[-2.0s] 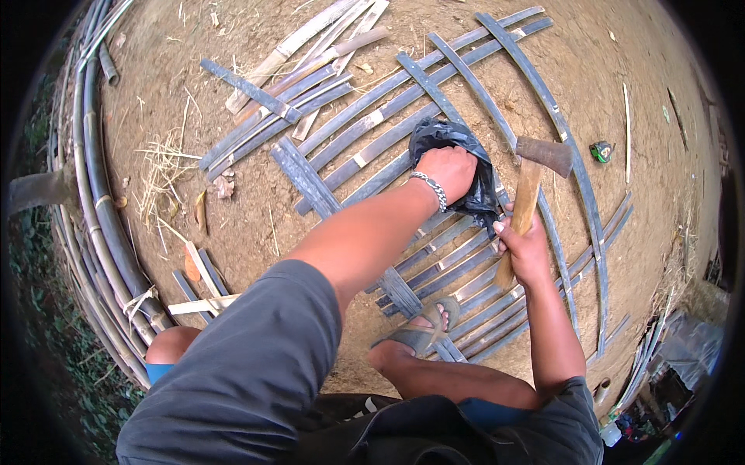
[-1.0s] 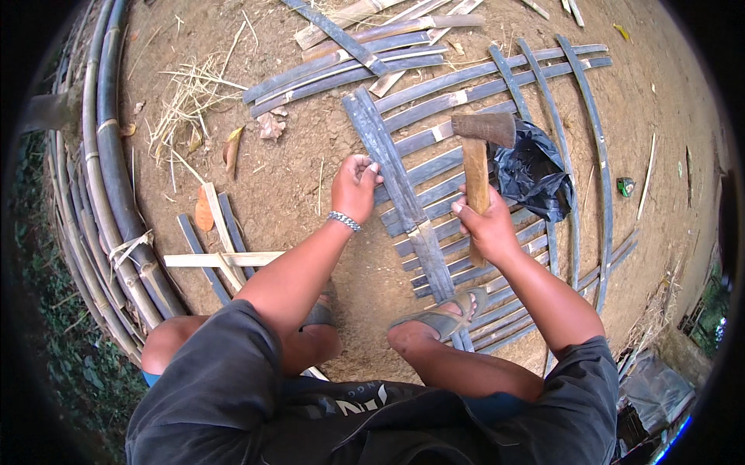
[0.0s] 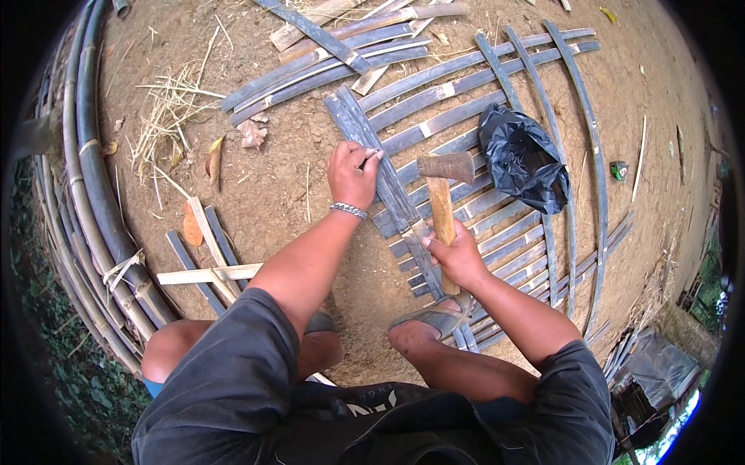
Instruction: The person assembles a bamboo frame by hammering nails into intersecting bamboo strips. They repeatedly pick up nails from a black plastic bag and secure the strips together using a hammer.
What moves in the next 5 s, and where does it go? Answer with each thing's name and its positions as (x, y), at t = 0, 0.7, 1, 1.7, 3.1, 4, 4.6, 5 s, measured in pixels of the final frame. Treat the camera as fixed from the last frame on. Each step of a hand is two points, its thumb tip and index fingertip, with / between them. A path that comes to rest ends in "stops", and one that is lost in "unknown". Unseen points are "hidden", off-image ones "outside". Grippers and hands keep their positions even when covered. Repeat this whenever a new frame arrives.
wooden-handled hatchet: (440, 195) (418, 178) (406, 173) (406, 171) (462, 211) (405, 185) (513, 272) (519, 273)
left hand: (377, 155)/(372, 153) (379, 157)/(374, 156) (374, 160)/(372, 155) (377, 160)/(372, 157) (386, 93)/(378, 58) (382, 95)/(375, 62) (513, 164)/(511, 163) (512, 163)/(511, 159)
right hand: (424, 241)/(428, 225) (432, 214)/(432, 188) (431, 211)/(428, 184) (433, 204)/(430, 176) (441, 217)/(440, 190) (438, 221)/(434, 197) (500, 306)/(509, 290) (500, 306)/(506, 292)

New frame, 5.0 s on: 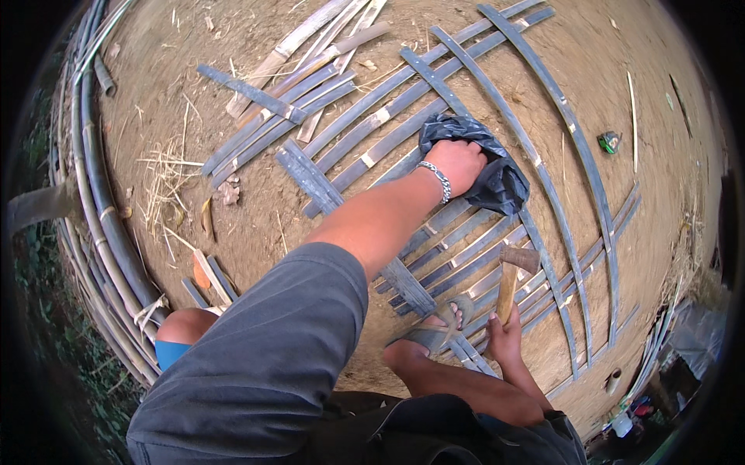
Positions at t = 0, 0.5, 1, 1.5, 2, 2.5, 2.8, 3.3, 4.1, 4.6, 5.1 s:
wooden-handled hatchet: (510, 279) (492, 254) (461, 232) (420, 204) (394, 169) (396, 205) (387, 215) (360, 208) stops
small metal nail: hidden (432, 244) (425, 287) (406, 273) (338, 215) (327, 197) stops
left hand: (473, 168)/(474, 164) (425, 246)/(426, 241) (426, 293)/(422, 287) (410, 279)/(407, 269) (342, 218)/(339, 214) (329, 199)/(325, 196) stops
right hand: (492, 315)/(499, 300) (471, 295)/(477, 282) (441, 288)/(449, 273) (411, 268)/(420, 252) (389, 234)/(400, 219) (392, 263)/(402, 251) (396, 261)/(401, 247) (392, 238)/(386, 214) (391, 237)/(381, 212) (392, 232)/(384, 207) (395, 234)/(387, 212)

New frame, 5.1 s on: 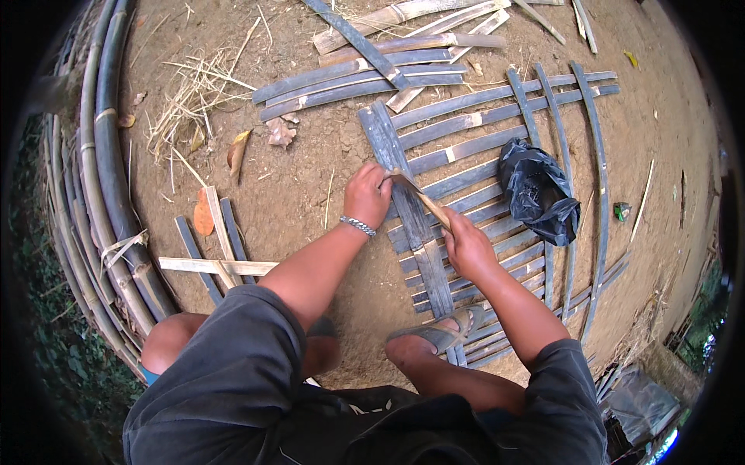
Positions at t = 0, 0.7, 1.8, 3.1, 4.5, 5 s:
wooden-handled hatchet: (420, 195) (417, 199) (462, 208) (456, 254) (500, 260) (456, 207)
left hand: (392, 179)/(385, 176) (406, 121)/(408, 86) (400, 121)/(405, 86) (379, 212)/(375, 195) (425, 272)/(421, 206) (387, 217)/(377, 194)
right hand: (445, 232)/(444, 209) (443, 236)/(443, 211) (473, 247)/(476, 223) (443, 290)/(455, 277) (495, 295)/(501, 276) (456, 249)/(462, 231)

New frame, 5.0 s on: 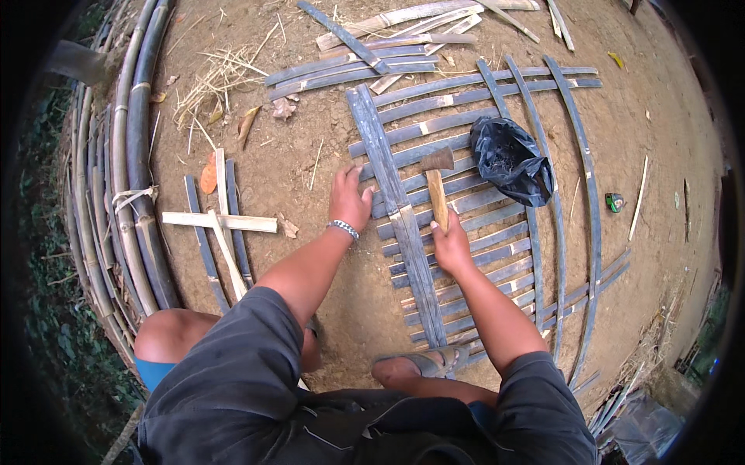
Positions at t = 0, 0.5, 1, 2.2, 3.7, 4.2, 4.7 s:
wooden-handled hatchet: (435, 184) (459, 209) (511, 305) (451, 235) (421, 178) (417, 179) (413, 183)
left hand: (370, 190)/(361, 168) (381, 178)/(374, 163) (500, 162)/(498, 162) (391, 162)/(388, 164) (393, 168)/(391, 164) stops
right hand: (435, 224)/(443, 209) (461, 255)/(468, 239) (488, 339)/(495, 327) (442, 282)/(447, 266) (425, 220)/(433, 196) stops

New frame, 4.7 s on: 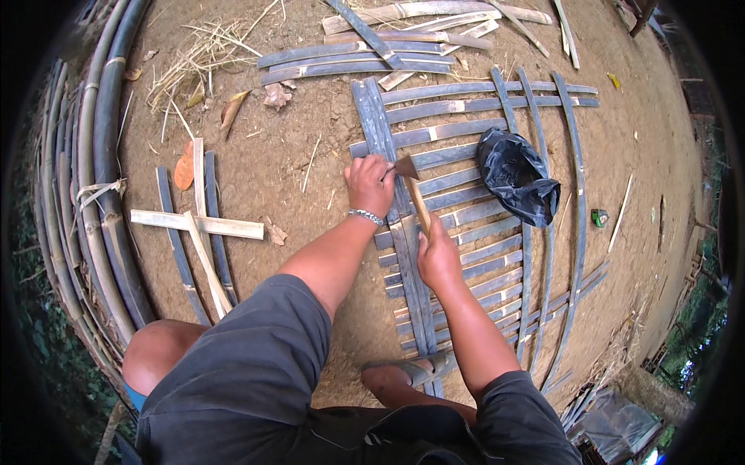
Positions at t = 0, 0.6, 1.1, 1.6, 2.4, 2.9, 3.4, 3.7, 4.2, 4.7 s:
wooden-handled hatchet: (414, 191) (478, 195) (484, 260) (448, 252) (433, 174) (416, 191) (431, 182) (429, 181) (451, 162) (431, 188)
left hand: (394, 170)/(391, 168) (345, 161)/(342, 152) (354, 172)/(344, 159) (366, 184)/(362, 161) (362, 184)/(362, 163) unknown
right hand: (426, 233)/(437, 208) (454, 238)/(471, 217) (475, 298)/(485, 277) (442, 293)/(452, 271) (426, 228)/(438, 195) (427, 231)/(436, 204) (433, 236)/(443, 203) (439, 227)/(447, 199) (438, 221)/(452, 193) (430, 228)/(439, 205)

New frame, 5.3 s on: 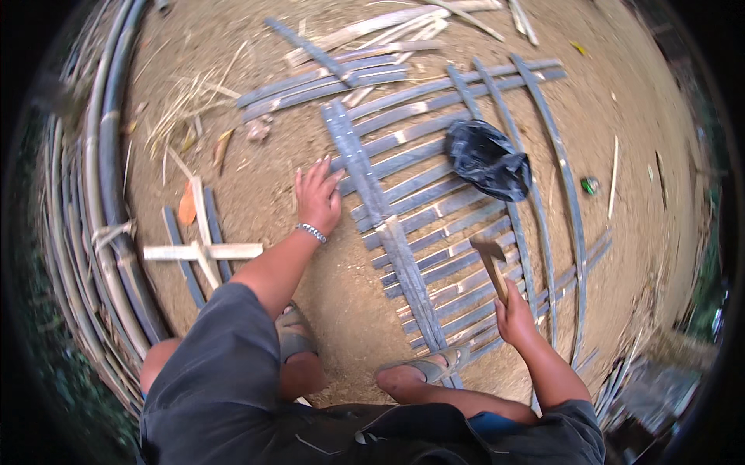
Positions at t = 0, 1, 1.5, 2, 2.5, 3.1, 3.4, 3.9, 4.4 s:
wooden-handled hatchet: (491, 266) (499, 342) (508, 329) (480, 224) (451, 193) (419, 221) (398, 249) (400, 224) (378, 196)
small metal nail: hidden hidden (482, 152) (445, 263) (408, 226) (358, 186) stops
left hand: (342, 190)/(347, 175) (470, 160)/(464, 160) (478, 157)/(482, 151) (448, 267)/(444, 266) (407, 228)/(412, 226) (362, 188)/(358, 188) (360, 182)/(355, 178) stops
right hand: (496, 302)/(503, 278) (480, 374)/(486, 361) (487, 361)/(496, 348) (452, 271)/(461, 263) (413, 226)/(424, 213) (391, 260)/(403, 249) (380, 295)/(389, 285) (387, 267)/(397, 261) (389, 239)/(396, 218)

